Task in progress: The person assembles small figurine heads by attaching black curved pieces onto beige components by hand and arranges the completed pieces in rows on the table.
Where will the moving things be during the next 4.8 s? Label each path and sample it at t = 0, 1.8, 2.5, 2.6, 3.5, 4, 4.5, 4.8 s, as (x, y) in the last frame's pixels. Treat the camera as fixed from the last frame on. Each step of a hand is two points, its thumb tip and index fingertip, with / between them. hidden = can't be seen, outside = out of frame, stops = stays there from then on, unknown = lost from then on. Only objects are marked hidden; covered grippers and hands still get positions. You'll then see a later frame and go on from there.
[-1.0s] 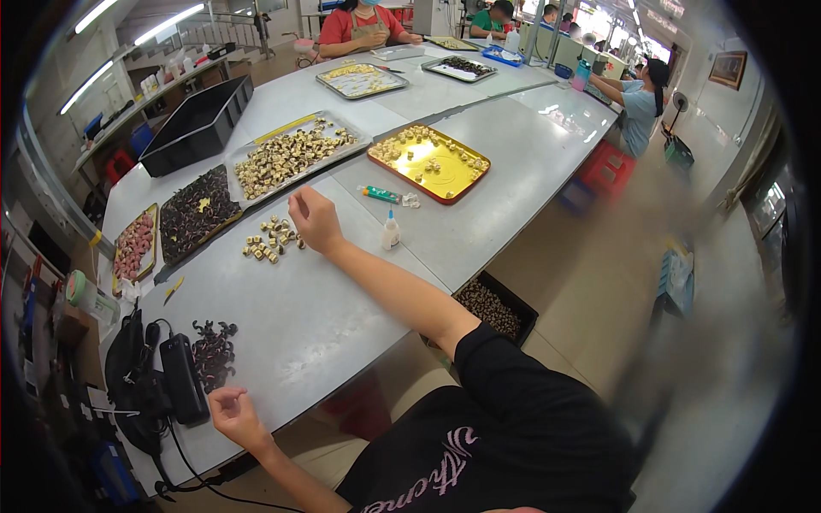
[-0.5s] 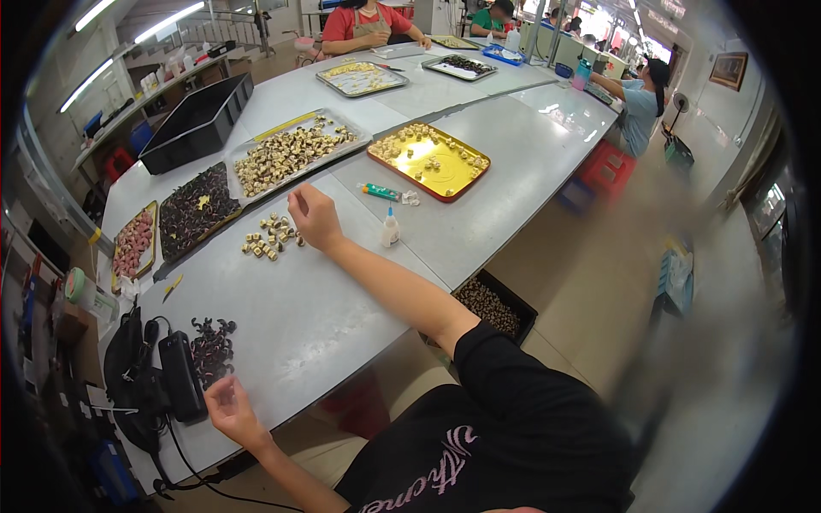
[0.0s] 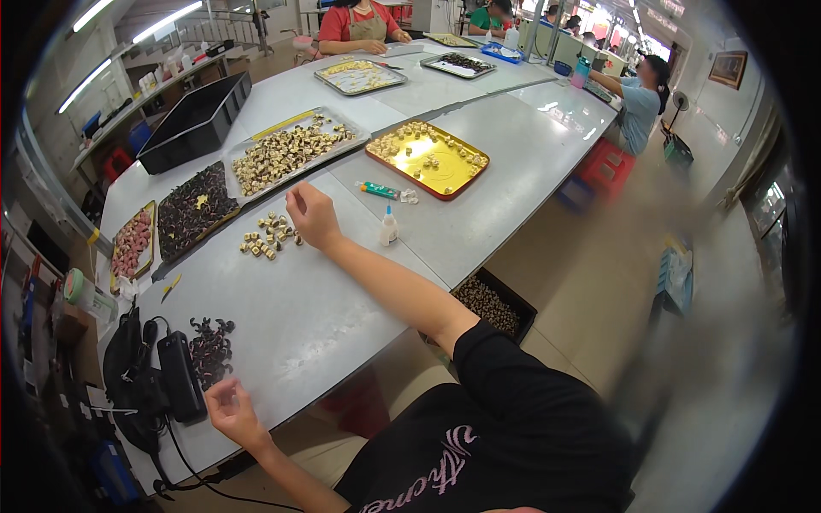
left hand: (235, 385)/(230, 383) (236, 383)/(230, 382) (236, 391)/(239, 389) (236, 392)/(241, 391) (233, 379)/(230, 374) (239, 385)/(238, 376) (235, 349)/(201, 334) (223, 352)/(190, 336)

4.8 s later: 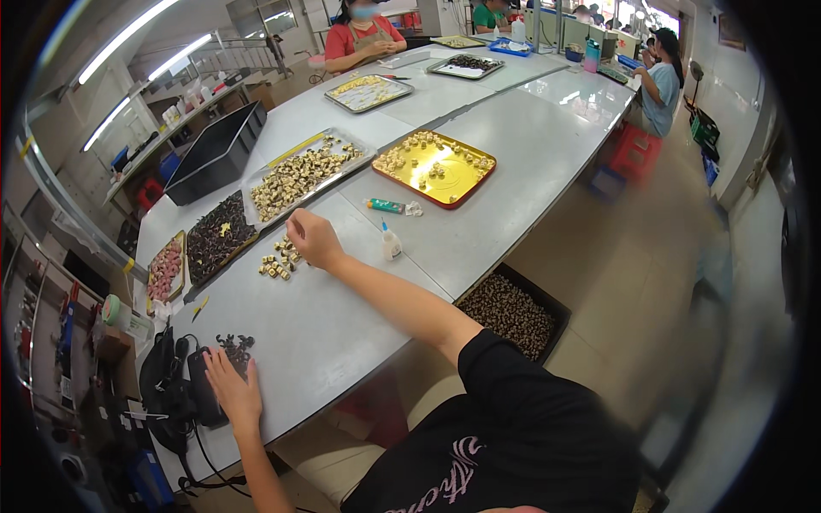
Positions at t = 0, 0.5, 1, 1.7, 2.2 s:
small pile of black curved pieces: (235, 355) (240, 350) (242, 337) stops
left hand: (247, 364)/(217, 350) (249, 353)/(235, 337) (245, 337)/(236, 338) (244, 334)/(238, 338) (233, 326)/(230, 335)

